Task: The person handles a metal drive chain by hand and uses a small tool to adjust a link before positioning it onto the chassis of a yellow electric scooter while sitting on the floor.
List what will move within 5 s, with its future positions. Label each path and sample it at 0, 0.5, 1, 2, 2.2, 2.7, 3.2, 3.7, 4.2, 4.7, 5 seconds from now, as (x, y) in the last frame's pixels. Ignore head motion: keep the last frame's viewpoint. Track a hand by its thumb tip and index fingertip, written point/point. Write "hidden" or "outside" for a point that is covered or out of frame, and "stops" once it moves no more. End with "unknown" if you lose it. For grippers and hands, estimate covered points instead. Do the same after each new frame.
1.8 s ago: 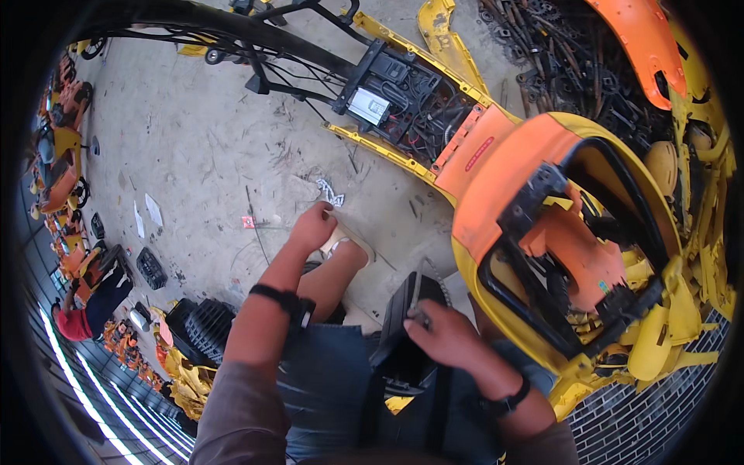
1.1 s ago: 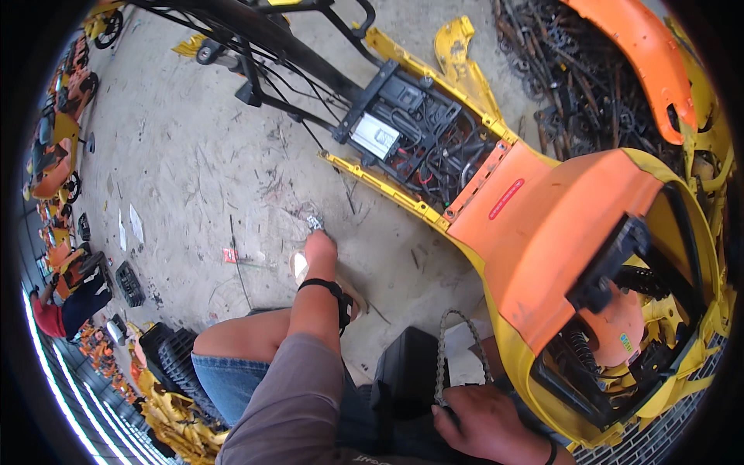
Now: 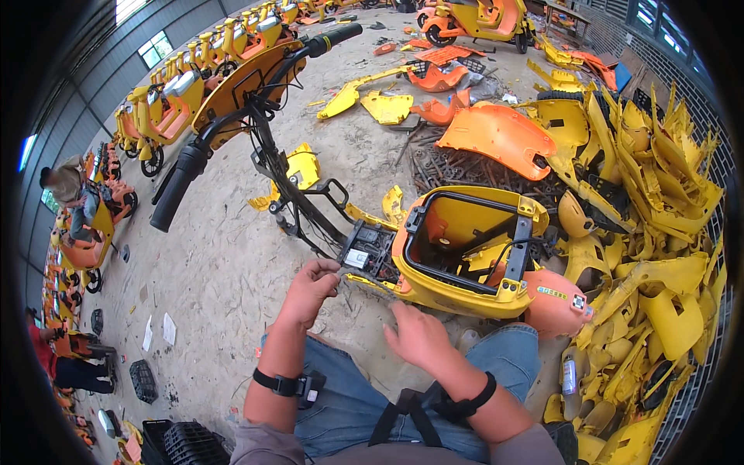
silver metal drive chain loop: (339, 272) (362, 318) (352, 316) (378, 304) (371, 303) (365, 306) (360, 309) (376, 309) (385, 305) (412, 319) (425, 320)
silver metal drive chain loop: (404, 331) (407, 331) (395, 317) (391, 323) (387, 323) (387, 322) (377, 330) (400, 340) (396, 312) (414, 316) (424, 323)
left hand: (335, 276)/(337, 268) (351, 299)/(351, 295) (331, 288)/(342, 282) (375, 309)/(347, 275) (366, 299)/(343, 272) (351, 291)/(332, 275) (343, 286)/(333, 274) (344, 282)/(356, 271) (361, 287)/(368, 280) (385, 303)/(391, 298) (406, 300)/(414, 305)
right hand: (387, 328)/(398, 316) (402, 329)/(410, 322) (399, 311)/(403, 300) (384, 331)/(384, 310) (382, 334)/(380, 312) (382, 331)/(384, 315) (378, 338)/(378, 330) (389, 317)/(387, 313) (406, 300)/(396, 291) (419, 303)/(407, 286) (441, 300)/(416, 292)

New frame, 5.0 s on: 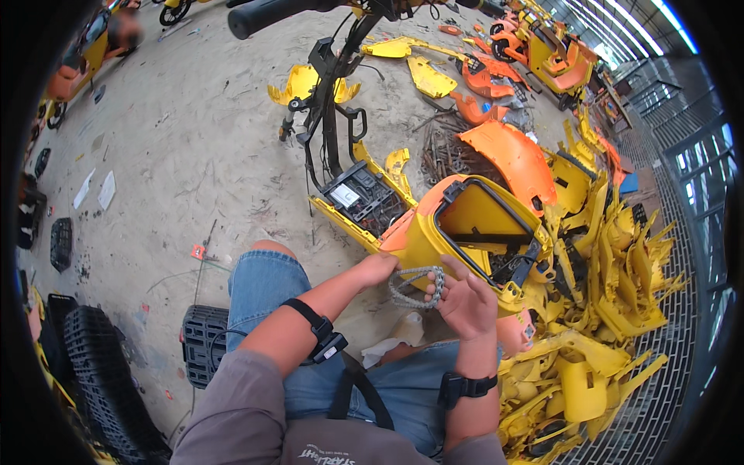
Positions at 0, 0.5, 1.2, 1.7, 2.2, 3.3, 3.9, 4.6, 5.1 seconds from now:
silver metal drive chain loop: (416, 287) (469, 286) (494, 313) (427, 288) (389, 276) (418, 298) (419, 286) (394, 264) (386, 264)
silver metal drive chain loop: (420, 289) (469, 290) (494, 319) (426, 292) (389, 279) (417, 304) (417, 293) (393, 269) (386, 269)
left hand: (398, 261)/(398, 268) (413, 243)/(426, 268) (429, 284)/(452, 303) (385, 220)/(400, 246) (348, 210)/(362, 232) (361, 240)/(370, 269) (345, 217)/(364, 254) (352, 210)/(364, 222) (363, 237)/(362, 227)
right hand: (473, 275)/(443, 257) (557, 288)/(534, 264) (584, 314)/(566, 290) (494, 297)/(481, 296) (450, 282)/(439, 279) (486, 291)/(464, 303) (491, 289)/(469, 297) (450, 277)/(437, 275) (427, 281)/(425, 274)

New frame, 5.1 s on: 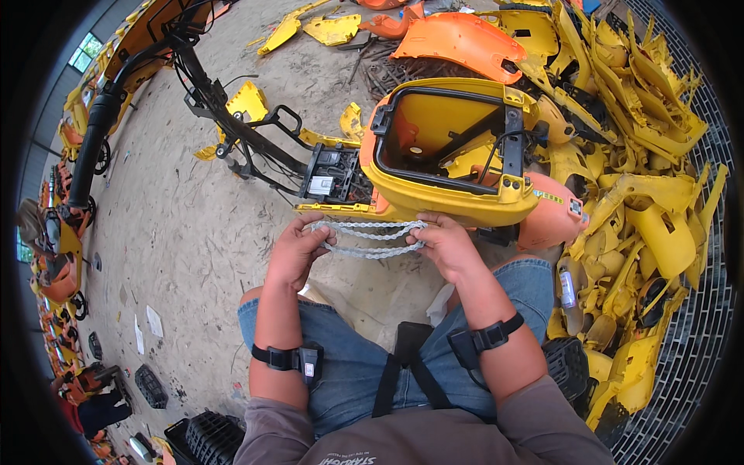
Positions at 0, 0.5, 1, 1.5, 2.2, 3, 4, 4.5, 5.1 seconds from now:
silver metal drive chain loop: (366, 236) (368, 236) (370, 237) (391, 247) (389, 241) (380, 238) (406, 245) (366, 241) (379, 242)
silver metal drive chain loop: (369, 241) (370, 242) (372, 241) (392, 251) (391, 245) (385, 238) (411, 246) (371, 238) (384, 241)
left hand: (325, 228)/(323, 217) (330, 237)/(323, 221) (335, 246)/(329, 230) (381, 270)/(379, 254) (389, 257)/(384, 251) (356, 215)/(391, 223) (371, 221)/(411, 258) (320, 200)/(368, 215) (326, 206)/(390, 228)
right hand: (417, 227)/(416, 218) (415, 233)/(418, 215) (411, 233)/(415, 214) (396, 254)/(393, 237) (408, 246)/(397, 225) (403, 263)/(394, 249) (428, 204)/(403, 217) (402, 225)/(372, 258) (408, 218)/(379, 244)

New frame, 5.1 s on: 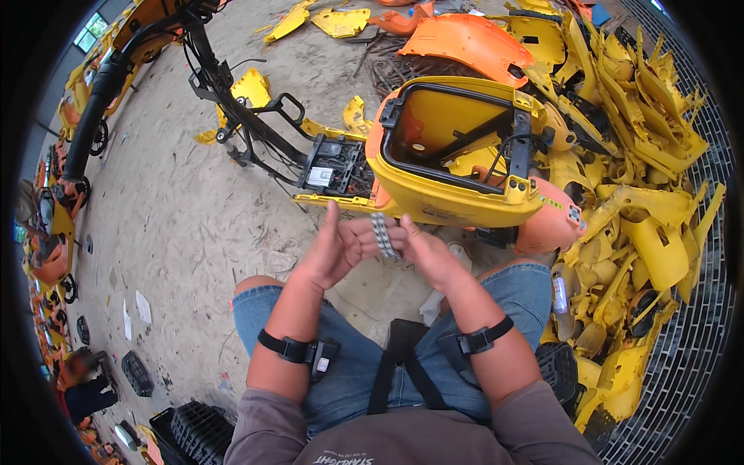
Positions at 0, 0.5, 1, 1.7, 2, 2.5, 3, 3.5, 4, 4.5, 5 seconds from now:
silver metal drive chain loop: (385, 235) (398, 239) (393, 236) (377, 231) (401, 234) (391, 232) (384, 231) stops
left hand: (329, 195)/(392, 222) (362, 212)/(398, 251) (351, 206)/(388, 228) (326, 191)/(373, 204) (367, 211)/(400, 238) (346, 201)/(384, 228) (334, 191)/(376, 216) (330, 190)/(375, 206) (331, 186)/(379, 210) (322, 184)/(383, 205) (328, 190)/(378, 215)
right hand: (410, 213)/(379, 238) (429, 198)/(392, 213) (431, 198)/(382, 216) (408, 212)/(372, 244) (443, 194)/(390, 207) (435, 198)/(378, 223) (421, 210)/(370, 246) (416, 211)/(371, 245) (418, 211)/(372, 253) (424, 211)/(372, 246) (420, 215)/(369, 258)

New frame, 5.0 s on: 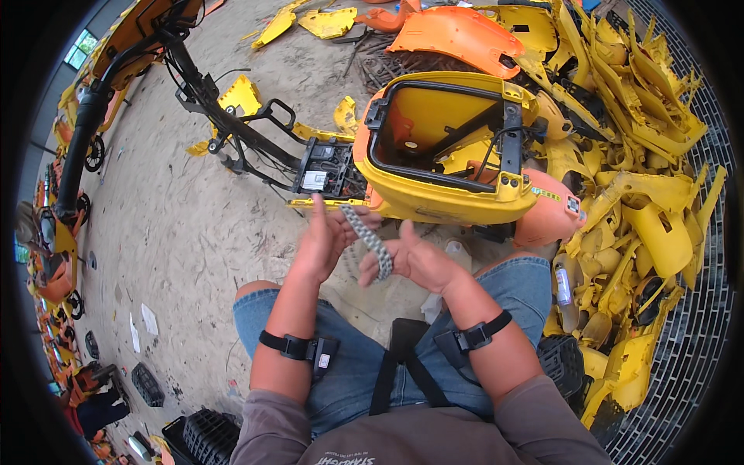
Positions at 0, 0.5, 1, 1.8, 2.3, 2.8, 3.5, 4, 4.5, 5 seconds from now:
silver metal drive chain loop: (367, 239) (371, 240) (383, 238) (361, 248) (387, 244) (402, 244) (397, 242) (372, 244) (365, 239) (364, 238)
silver metal drive chain loop: (372, 237) (376, 237) (388, 239) (365, 246) (392, 244) (407, 245) (402, 243) (377, 244) (369, 238) (369, 237)
left hand: (319, 197)/(371, 220) (324, 202)/(371, 227) (343, 213)/(378, 250) (304, 197)/(370, 212) (363, 219)/(390, 234) (390, 245)/(402, 238) (398, 261)/(404, 262) (371, 230)/(378, 231) (359, 225)/(367, 222) (360, 228)/(366, 225)
right hand: (411, 219)/(363, 264) (418, 214)/(364, 256) (427, 201)/(371, 232) (395, 225)/(362, 268) (387, 234)/(371, 243) (404, 212)/(389, 223) (408, 211)/(391, 221) (392, 221)/(375, 241) (375, 253)/(373, 250) (374, 256)/(375, 252)

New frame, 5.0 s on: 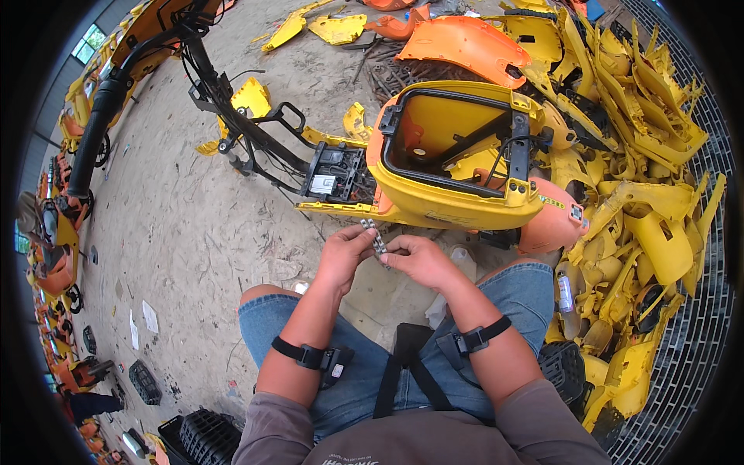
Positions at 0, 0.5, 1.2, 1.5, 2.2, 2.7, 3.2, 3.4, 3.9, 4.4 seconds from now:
silver metal drive chain loop: (374, 241) (376, 237) (402, 242) (401, 242) (372, 238) (376, 238) (376, 232) (375, 231) (377, 233) (379, 239)
silver metal drive chain loop: (379, 239) (381, 236) (407, 243) (406, 242) (377, 237) (380, 237) (379, 231) (380, 230) (382, 232) (383, 238)
left hand: (371, 230)/(376, 228) (373, 229)/(381, 231) (403, 259)/(406, 261) (403, 258)/(405, 259) (369, 216)/(377, 221) (373, 221)/(378, 222) (378, 228)/(379, 221) (378, 231)/(379, 221) (382, 236)/(382, 224) (381, 237)/(382, 233)
right hand: (384, 258)/(384, 255) (383, 257)/(381, 255) (408, 222)/(402, 229) (407, 221)/(400, 232) (384, 243)/(380, 251) (380, 259)/(381, 257) stops

